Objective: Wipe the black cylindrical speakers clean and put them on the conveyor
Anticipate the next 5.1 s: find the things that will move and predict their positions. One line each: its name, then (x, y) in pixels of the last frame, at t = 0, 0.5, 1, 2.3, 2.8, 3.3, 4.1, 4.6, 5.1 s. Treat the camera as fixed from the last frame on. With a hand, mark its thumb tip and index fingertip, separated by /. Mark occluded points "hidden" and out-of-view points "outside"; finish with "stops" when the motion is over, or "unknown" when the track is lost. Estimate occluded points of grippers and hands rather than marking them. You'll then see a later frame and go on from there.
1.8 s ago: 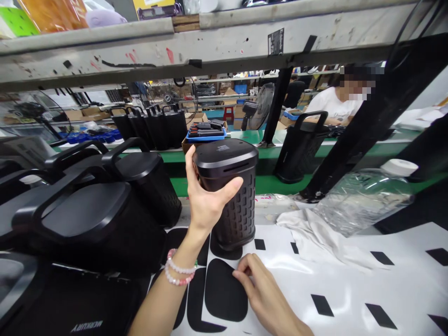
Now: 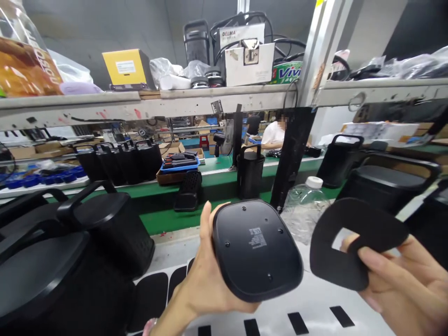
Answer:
black cylindrical speaker with handle: (252, 248) (241, 247) (241, 247) (240, 247) (239, 247) (237, 246) (238, 246) (239, 247) (241, 249)
black pad with square cutout: (352, 243) (304, 242) (271, 250) (261, 249) (259, 248) stops
left hand: (251, 286)/(202, 203) (251, 287)/(218, 211) (260, 295)/(229, 213) (261, 297)/(227, 214) (261, 304)/(220, 210) (259, 298)/(223, 209) (260, 300)/(223, 211) (260, 300)/(224, 213) (255, 292)/(227, 214)
right hand: (350, 242)/(355, 231) (324, 229)/(323, 233) (286, 236)/(292, 239) (279, 232)/(284, 238) (274, 233)/(283, 237) (275, 232)/(284, 236) (275, 232)/(284, 238) (274, 235)/(281, 238) (272, 235)/(282, 240)

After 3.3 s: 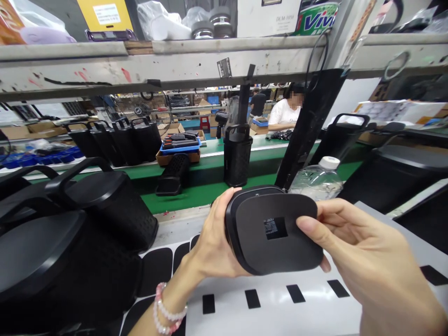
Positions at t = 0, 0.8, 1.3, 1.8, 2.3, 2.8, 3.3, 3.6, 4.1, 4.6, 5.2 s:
black cylindrical speaker with handle: (246, 227) (247, 227) (248, 228) (250, 230) (258, 233) (248, 222) (237, 216) (226, 207) (222, 217) stops
black pad with square cutout: (277, 230) (275, 230) (274, 230) (273, 231) (277, 235) (261, 220) hidden hidden hidden hidden hidden
white wiping cloth: (287, 227) (287, 227) (287, 227) (287, 227) (287, 227) (287, 227) (287, 227) (287, 227) (287, 227) (244, 219) (249, 219)
left hand: (268, 277)/(232, 188) (268, 278)/(232, 191) (267, 278)/(233, 193) (262, 270)/(237, 194) (271, 269)/(245, 196) (259, 257)/(228, 186) (165, 213)/(184, 190) (161, 218)/(182, 213) (191, 221)/(191, 215) (182, 216)/(192, 215) (185, 217)/(190, 212)
right hand: (295, 214)/(302, 218) (295, 214)/(302, 220) (292, 217)/(297, 220) (289, 216)/(298, 222) (285, 208)/(297, 220) (270, 217)/(271, 176) (291, 233)/(270, 212) (280, 198)/(278, 201) (289, 229)/(287, 229) (234, 214)/(227, 197) (248, 187)/(250, 198)

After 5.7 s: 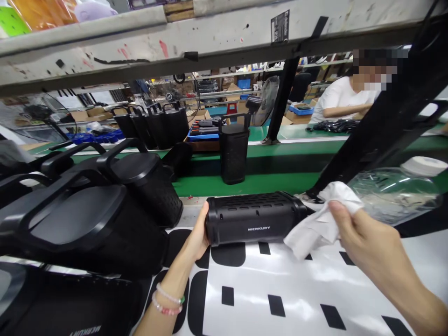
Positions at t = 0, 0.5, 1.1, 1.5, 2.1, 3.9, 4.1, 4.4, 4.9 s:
black cylindrical speaker with handle: (253, 219) (261, 221) (265, 228) (264, 230) (278, 234) (265, 230) (278, 225) (266, 231) (270, 227)
white wiping cloth: (322, 222) (237, 222) (283, 294) (338, 209) (355, 224) (331, 210) (239, 244) (326, 219) (368, 227)
left hand: (207, 202)/(223, 207) (212, 213)/(215, 197) (220, 237)/(214, 199) (221, 244)/(212, 198) (239, 258)/(218, 201) (237, 261)/(228, 206) (230, 238)/(224, 208) (234, 258)/(227, 207) (231, 238)/(232, 222)
right hand: (330, 206)/(337, 231) (242, 233)/(233, 209) (297, 287)/(270, 276) (321, 204)/(317, 202) (358, 214)/(354, 221) (312, 220)/(299, 215) (222, 263)/(212, 233) (322, 213)/(310, 198) (358, 193)/(338, 204)

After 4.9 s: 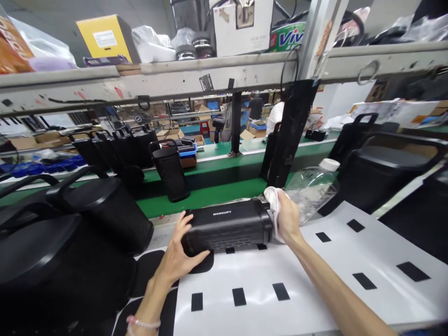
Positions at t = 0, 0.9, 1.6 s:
black cylindrical speaker with handle: (227, 228) (200, 216) (219, 216)
white wiping cloth: (274, 210) (205, 194) (241, 173)
left hand: (199, 247)/(196, 230) (215, 207)/(181, 173) (220, 214)/(196, 180)
right hand: (279, 188)/(272, 198) (221, 187)/(209, 184) (237, 153)/(231, 169)

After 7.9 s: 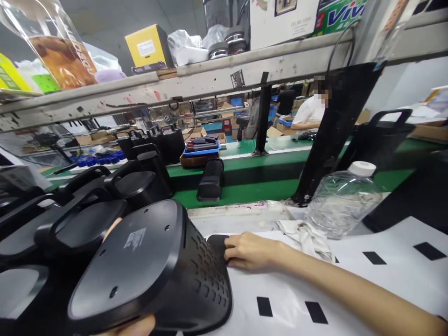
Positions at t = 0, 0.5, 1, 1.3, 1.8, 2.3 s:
black cylindrical speaker with handle: hidden hidden (216, 196) (233, 191) (219, 191) (230, 193)
black pad with square cutout: (218, 247) (219, 213) (321, 165) (358, 128) (315, 121) (336, 130)
right hand: (233, 265)/(230, 264) (228, 200)/(231, 206) (313, 158)/(317, 140) (336, 141)/(340, 150) (310, 151)/(319, 164) (330, 162)/(324, 152)

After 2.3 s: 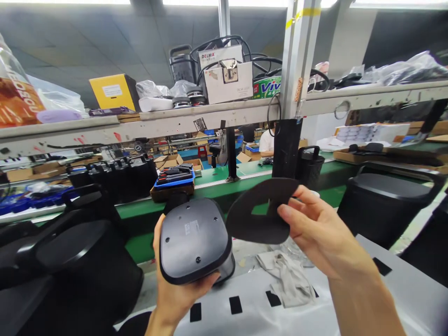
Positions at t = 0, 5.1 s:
black cylindrical speaker with handle: (197, 244) (236, 287)
left hand: (215, 262)/(160, 216) (258, 330)/(190, 243)

